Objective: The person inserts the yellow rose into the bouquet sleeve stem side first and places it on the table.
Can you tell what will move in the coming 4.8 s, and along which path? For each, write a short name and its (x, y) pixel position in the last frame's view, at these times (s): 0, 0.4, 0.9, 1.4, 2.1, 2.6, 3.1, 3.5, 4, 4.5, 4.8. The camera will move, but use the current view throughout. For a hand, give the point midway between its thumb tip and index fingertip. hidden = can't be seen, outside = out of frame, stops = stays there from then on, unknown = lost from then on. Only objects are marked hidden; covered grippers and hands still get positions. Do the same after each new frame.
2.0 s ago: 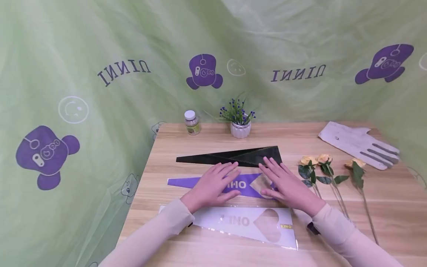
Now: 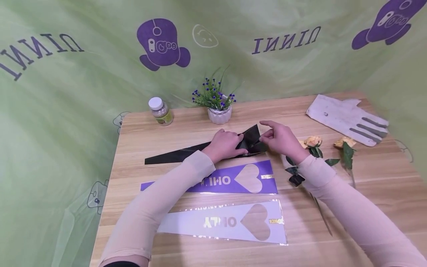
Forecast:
black bouquet sleeve: (202, 151) (197, 152) (201, 157) (212, 157) (215, 166) (215, 158) (212, 163) (207, 165) (205, 164) (210, 161) (211, 160)
yellow rose: (302, 145) (302, 145) (302, 145) (302, 145) (302, 145) (302, 145) (302, 145) (304, 174) (324, 130) (304, 136) (294, 139)
left hand: (245, 145) (246, 145) (250, 139) (248, 142) (249, 140) (249, 141) (250, 142) (249, 142) (249, 141) (253, 141) (253, 141)
right hand: (261, 131) (254, 137) (253, 140) (254, 141) (257, 143) (295, 155) (307, 170) (303, 168) (331, 125) (308, 133) (298, 136)

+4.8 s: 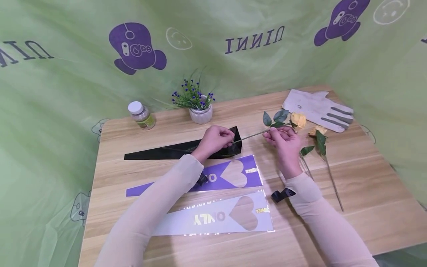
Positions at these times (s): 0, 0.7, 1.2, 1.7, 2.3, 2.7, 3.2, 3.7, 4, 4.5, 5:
yellow rose: (269, 130) (259, 132) (266, 130) (264, 131) (251, 134) (244, 133) (243, 133) (240, 133) (242, 131) (241, 131) (241, 135)
right hand: (274, 128) (265, 130) (272, 127) (269, 129) (256, 133) (247, 135) (264, 133) (255, 135) (259, 129) (250, 131) (248, 134)

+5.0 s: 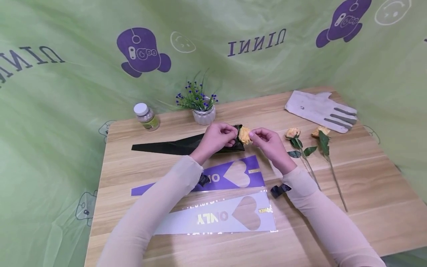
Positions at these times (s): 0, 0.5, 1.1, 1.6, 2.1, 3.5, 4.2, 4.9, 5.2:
black bouquet sleeve: (191, 145) (194, 145) (194, 146) (195, 145) (195, 145) (180, 148) (188, 146) stops
yellow rose: (244, 135) (241, 138) (236, 143) hidden hidden (214, 138) stops
left hand: (238, 133) (240, 134) (241, 135) (243, 134) (243, 131) (207, 150) (218, 176) (228, 186) (227, 187)
right hand: (250, 134) (245, 137) (247, 135) (248, 134) (245, 135) (240, 135) (247, 162) unknown

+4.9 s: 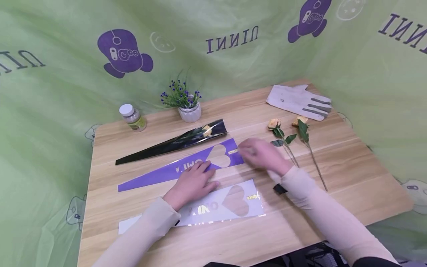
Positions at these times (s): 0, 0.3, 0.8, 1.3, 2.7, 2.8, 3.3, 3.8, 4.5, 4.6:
purple bouquet sleeve: (187, 165) (187, 165) (187, 165) (156, 170) (154, 172) (153, 172) (149, 174) (156, 170) (164, 166) (168, 165)
left hand: (216, 177) (216, 178) (215, 178) (217, 173) (222, 156) (221, 153) (221, 153) (218, 156) stops

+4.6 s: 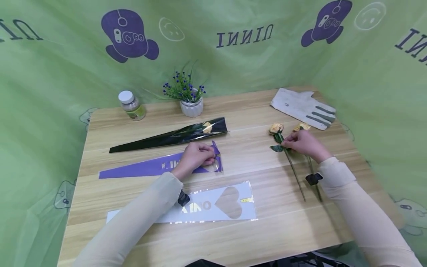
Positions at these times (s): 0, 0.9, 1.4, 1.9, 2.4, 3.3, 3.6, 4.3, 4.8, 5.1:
yellow rose: (284, 147) (262, 124) (262, 132) (261, 135) (252, 138) (259, 138) (252, 141) (240, 146) (237, 148) (236, 149)
left hand: (214, 154) (218, 153) (221, 154) (221, 153) (220, 152) (221, 153) (223, 152) (227, 149) stops
right hand: (284, 144) (275, 117) (274, 125) (272, 130) (266, 130) (268, 133) (262, 136) (248, 143) (243, 147) (240, 149)

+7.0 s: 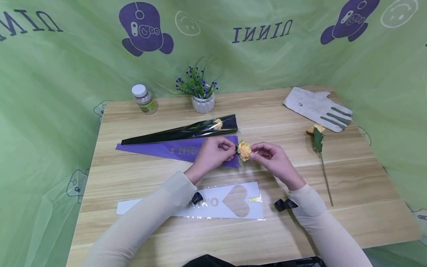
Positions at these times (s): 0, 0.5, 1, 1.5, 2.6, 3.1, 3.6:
yellow rose: (241, 151) (242, 152) (242, 153) (240, 156) hidden (212, 149) (220, 152)
left hand: (236, 150) (239, 153) (242, 154) (243, 152) (227, 152) (216, 159) (223, 168)
right hand: (251, 153) (247, 154) (246, 155) (242, 156) (240, 147) (235, 146) (250, 152)

